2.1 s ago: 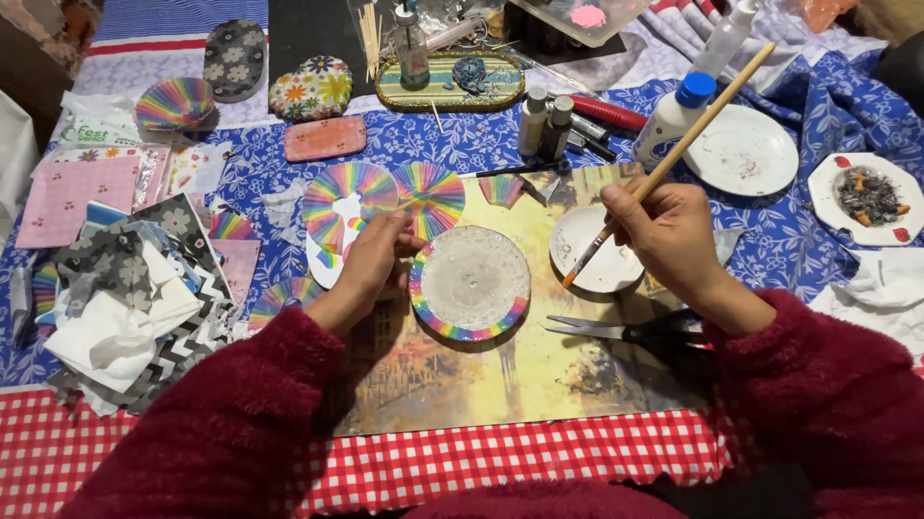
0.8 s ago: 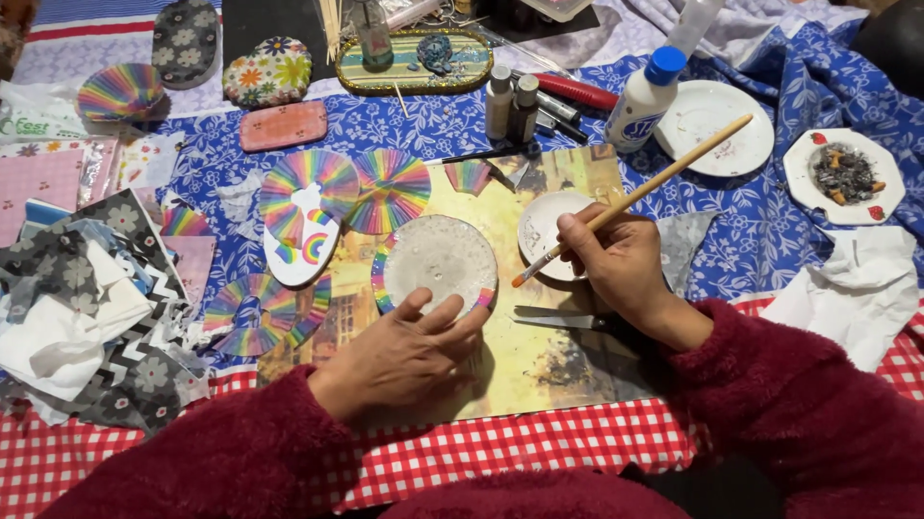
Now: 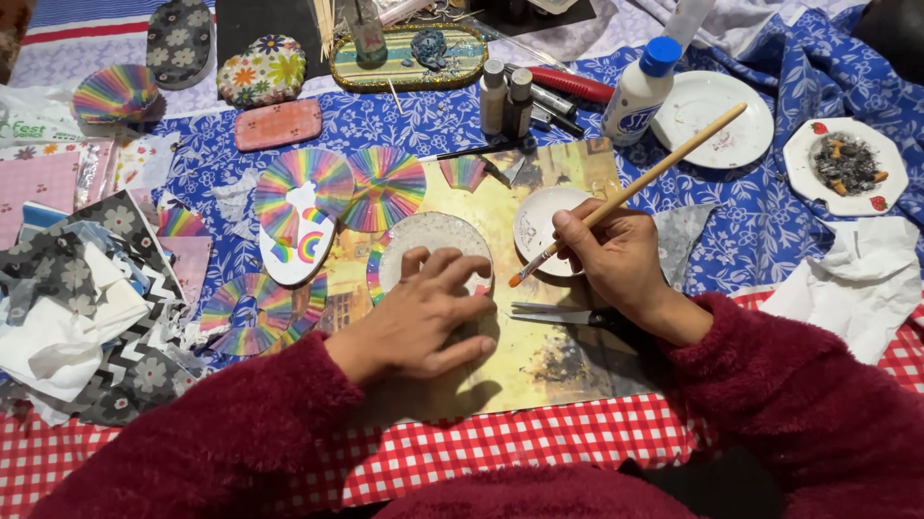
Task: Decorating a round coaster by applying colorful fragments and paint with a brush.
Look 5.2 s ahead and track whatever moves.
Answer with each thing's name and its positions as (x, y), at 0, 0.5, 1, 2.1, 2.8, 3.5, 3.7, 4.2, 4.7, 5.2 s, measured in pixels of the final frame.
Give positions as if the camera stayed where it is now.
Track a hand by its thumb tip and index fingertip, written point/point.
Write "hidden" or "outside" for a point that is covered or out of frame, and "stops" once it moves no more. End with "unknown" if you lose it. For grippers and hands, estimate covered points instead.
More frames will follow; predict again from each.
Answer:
long wooden paintbrush: (628, 195) (629, 193) (647, 190) stops
left hand: (483, 349)/(474, 316) (472, 332)/(498, 302) (466, 325)/(497, 295) (437, 388)/(453, 339) (434, 378)/(458, 319) (397, 374)/(432, 329) (397, 376)/(434, 335) (395, 380)/(428, 346) (385, 375)/(421, 345) (377, 369)/(410, 337)
right hand: (561, 219)/(558, 237) (563, 216)/(560, 235) (577, 208)/(573, 230) stops

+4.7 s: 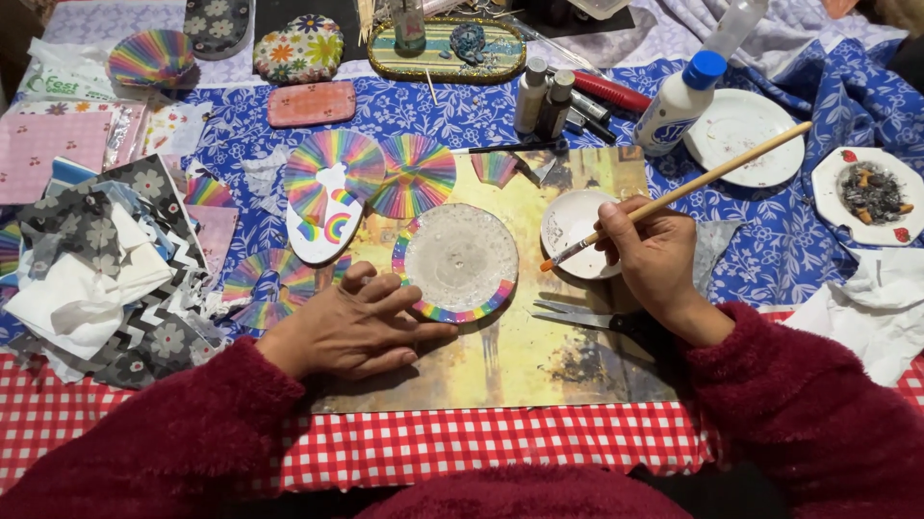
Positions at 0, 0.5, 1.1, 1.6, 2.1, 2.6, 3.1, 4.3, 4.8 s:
long wooden paintbrush: (676, 196) (673, 196) (674, 196) (674, 195) (677, 195) (763, 168) (737, 191) (770, 145) (766, 146)
left hand: (404, 363)/(441, 336) (396, 356)/(430, 327) (424, 328)/(396, 287) (390, 297)/(374, 261) (380, 247)/(357, 214) (315, 304)/(311, 284) (310, 340)/(323, 352) (480, 441)/(493, 444) (445, 378)/(456, 396)
right hand: (606, 210)/(602, 228) (603, 212)/(598, 228) (606, 210)/(600, 227) (604, 210)/(599, 230) (608, 210)/(601, 228) (657, 173)/(653, 179) (636, 192)/(641, 183) (678, 180)/(674, 185) (690, 166)/(690, 181)

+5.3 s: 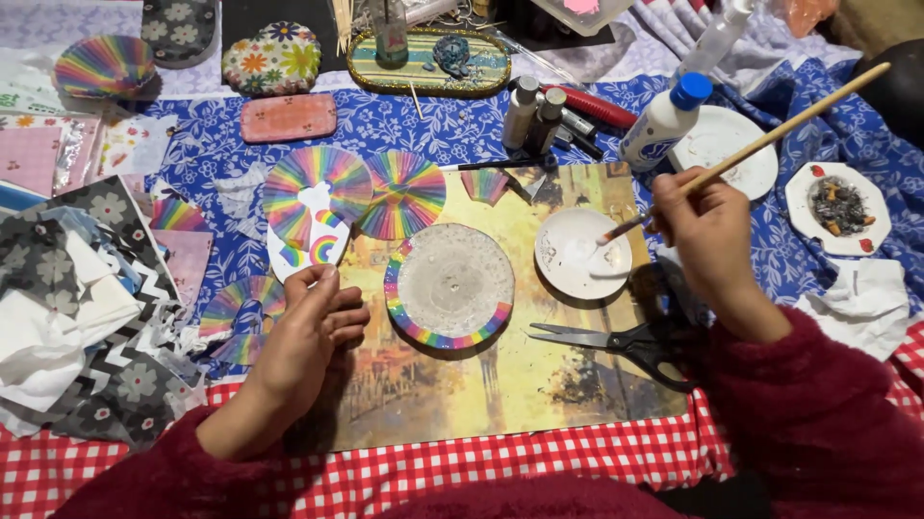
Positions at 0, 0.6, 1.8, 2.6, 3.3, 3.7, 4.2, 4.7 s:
long wooden paintbrush: (742, 154) (759, 234) (749, 258) (758, 234) (747, 235) (742, 229) (706, 238) (573, 275)
round gray coaster with rainbow rim: (449, 285) (449, 285) (453, 282) (439, 317) (421, 303) stops
left hand: (320, 282)/(327, 279) (347, 245)/(354, 258) (525, 235)/(495, 227) (433, 419)/(448, 348) (400, 364)/(408, 316) (461, 488)/(469, 455) (475, 499)/(469, 492) (471, 487)/(450, 487)
right hand: (661, 181)/(659, 196) (677, 215)/(667, 209) (661, 234)/(657, 224) (660, 226)/(656, 230) (661, 222)/(659, 225) (660, 221)/(660, 233) (624, 246)/(614, 245) (496, 317)/(495, 312)

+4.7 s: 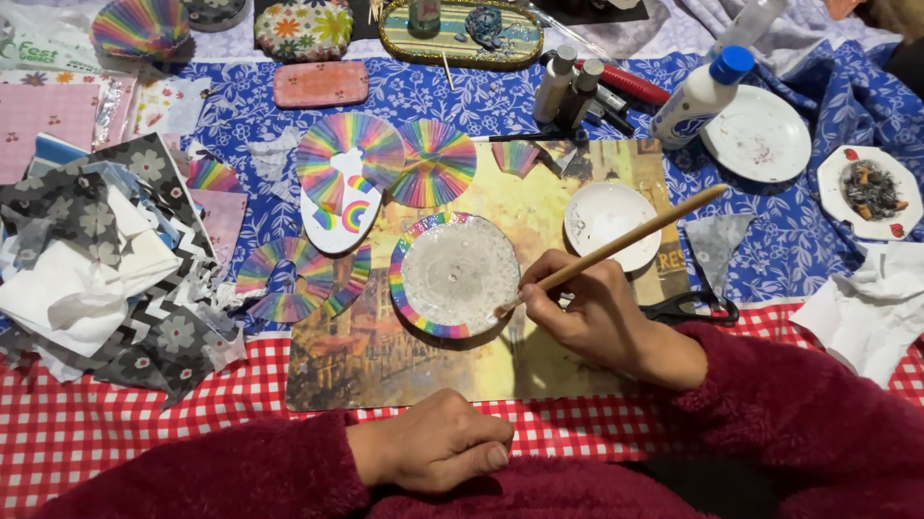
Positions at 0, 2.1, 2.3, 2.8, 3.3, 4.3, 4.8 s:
long wooden paintbrush: (612, 249) (602, 395) (598, 425) (590, 426) (597, 401) (596, 267) (620, 258)
right hand: (529, 290)/(528, 285) (519, 371)/(513, 347) (521, 377)/(511, 354) (513, 381)/(504, 355) (513, 363)/(509, 345) (520, 300)/(518, 295) (535, 288)/(535, 283)

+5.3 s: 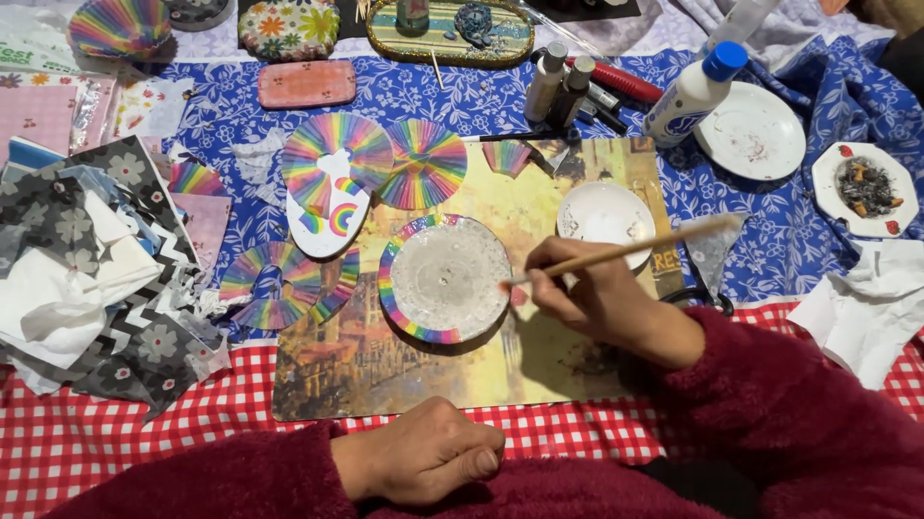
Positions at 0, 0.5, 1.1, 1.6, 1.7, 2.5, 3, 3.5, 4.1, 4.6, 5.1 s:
long wooden paintbrush: (618, 252) (637, 278) (638, 288) (646, 272) (652, 272) (752, 181) (726, 184) (763, 161) (776, 164) (754, 166) (735, 205)
left hand: (495, 458)/(470, 468) (495, 460)/(470, 470) (496, 457)/(470, 470) (496, 457)/(470, 469) (496, 458)/(471, 469) (503, 471)/(488, 463) (499, 456)/(497, 449) (495, 457)/(468, 458) (493, 476)/(506, 466) (490, 467)/(496, 459) (501, 490)/(501, 472)
right hand: (532, 284)/(533, 280) (554, 303)/(546, 296) (550, 288)/(549, 286) (553, 283)/(548, 279) (552, 282)/(548, 278) (629, 210)/(626, 208) (643, 217)/(641, 216) (670, 186)/(669, 202) (708, 169)/(699, 174) (714, 161)/(713, 180) (621, 251)/(615, 249)

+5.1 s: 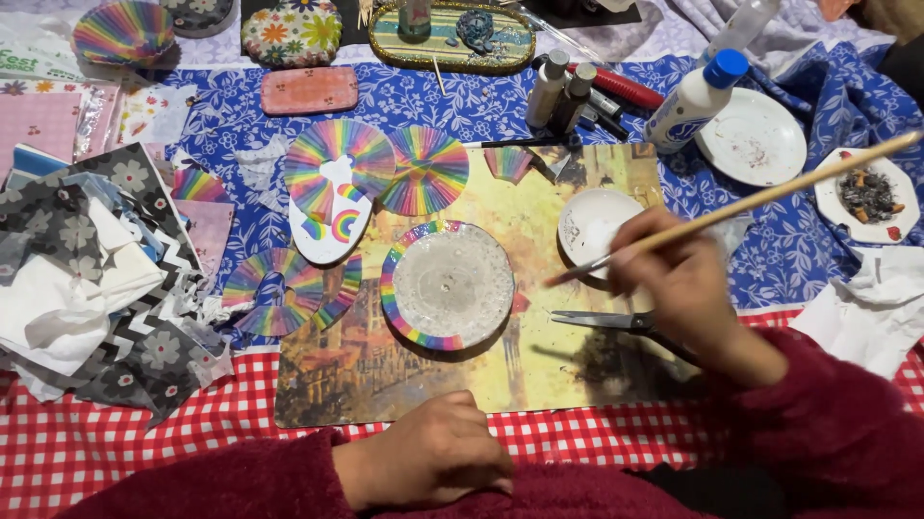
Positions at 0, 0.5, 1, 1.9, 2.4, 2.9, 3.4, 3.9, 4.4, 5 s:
long wooden paintbrush: (733, 209) (584, 292) (551, 259) (627, 371) (647, 397) (641, 362) (646, 303) (646, 314) (646, 270) (653, 233)
right hand: (620, 255)/(614, 253) (523, 313)/(523, 301) (504, 316)/(506, 310) (524, 367)/(520, 343) (536, 369)/(531, 343) (537, 349)/(533, 331) (548, 317)/(543, 308) (551, 321)/(547, 306) (558, 295)/(555, 289) (559, 257)/(553, 256)

